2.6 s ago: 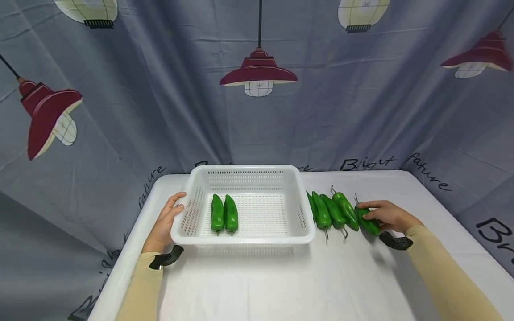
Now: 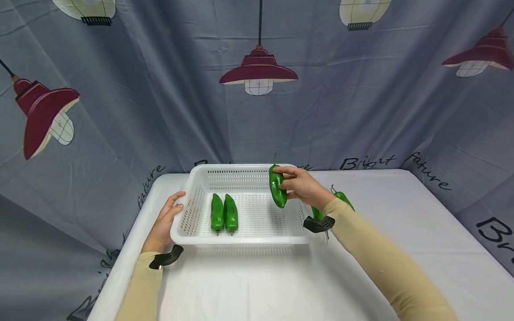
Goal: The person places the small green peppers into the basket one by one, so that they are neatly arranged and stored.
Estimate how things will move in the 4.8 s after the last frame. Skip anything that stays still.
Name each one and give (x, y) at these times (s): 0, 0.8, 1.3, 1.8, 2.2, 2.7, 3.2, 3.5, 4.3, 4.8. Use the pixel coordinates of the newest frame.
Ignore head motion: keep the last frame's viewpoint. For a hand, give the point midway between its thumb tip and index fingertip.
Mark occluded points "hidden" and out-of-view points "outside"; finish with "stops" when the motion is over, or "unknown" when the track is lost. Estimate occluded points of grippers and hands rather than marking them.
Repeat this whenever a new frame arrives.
small green pepper: (277, 186) (257, 192) (250, 197) (247, 206) (247, 211) stops
right hand: (282, 177) (260, 184) (252, 191) (247, 201) (248, 204) (249, 208) (250, 206) (258, 199) (349, 190) (364, 195)

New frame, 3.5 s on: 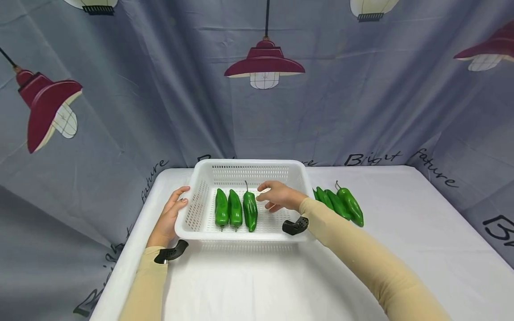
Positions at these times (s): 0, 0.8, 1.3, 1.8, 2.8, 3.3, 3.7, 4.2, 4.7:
right hand: (262, 195) (355, 187) (370, 192) (364, 197) (350, 200) (350, 200) (351, 198) (353, 195) (353, 192)

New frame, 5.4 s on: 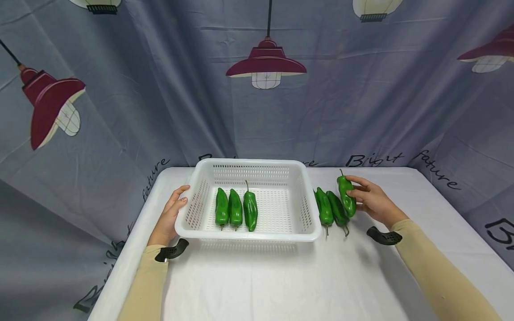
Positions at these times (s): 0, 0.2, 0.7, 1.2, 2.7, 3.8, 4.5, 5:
small light green pepper: (347, 195) (341, 190) (322, 182) (295, 180) (268, 206) (258, 210) stops
right hand: (350, 183) (346, 177) (328, 170) (302, 170) (268, 198) (266, 197) (309, 178) (352, 180)

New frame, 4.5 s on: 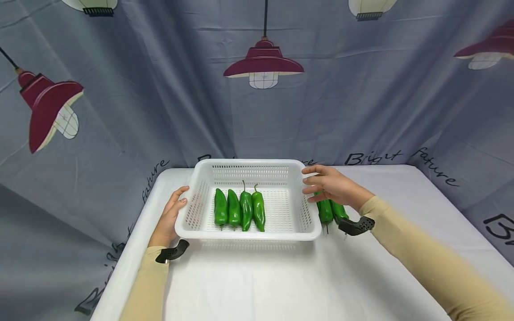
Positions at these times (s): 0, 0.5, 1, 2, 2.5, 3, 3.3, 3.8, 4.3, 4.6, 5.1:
right hand: (308, 177) (351, 178) (363, 190) (351, 197) (346, 199) (345, 198) (345, 198) (346, 195) (343, 197) (342, 200) (346, 202)

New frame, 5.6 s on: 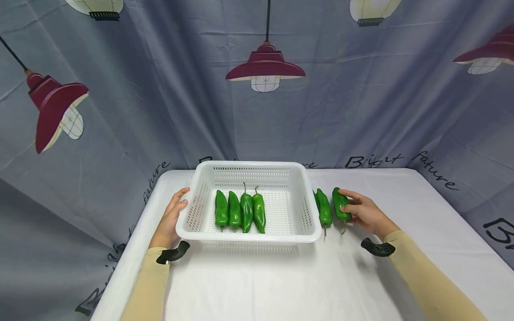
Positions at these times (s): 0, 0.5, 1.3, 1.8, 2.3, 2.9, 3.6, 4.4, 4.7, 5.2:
small green pepper: (341, 205) (334, 192) (304, 181) (282, 186) (274, 194) (274, 204) (271, 209) stops
right hand: (343, 199) (337, 186) (308, 176) (284, 182) (275, 189) (273, 201) stops

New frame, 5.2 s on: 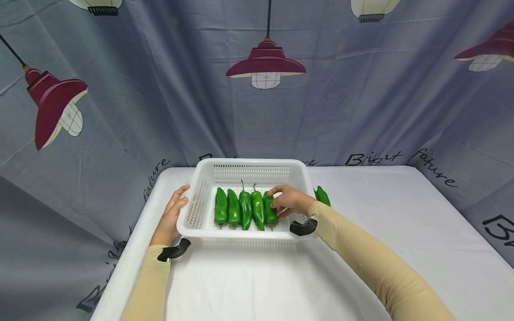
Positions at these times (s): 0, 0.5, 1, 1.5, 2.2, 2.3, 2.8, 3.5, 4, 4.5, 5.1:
small green pepper: (324, 198) (324, 198) (324, 198) (324, 198) (324, 198) (324, 198) (324, 198) (324, 205) (326, 205) (329, 203) (334, 189)
right hand: (274, 202) (276, 194) (298, 173) (334, 172) (340, 195) (339, 197) (334, 198) (326, 199) (327, 202) (332, 198) (338, 182)

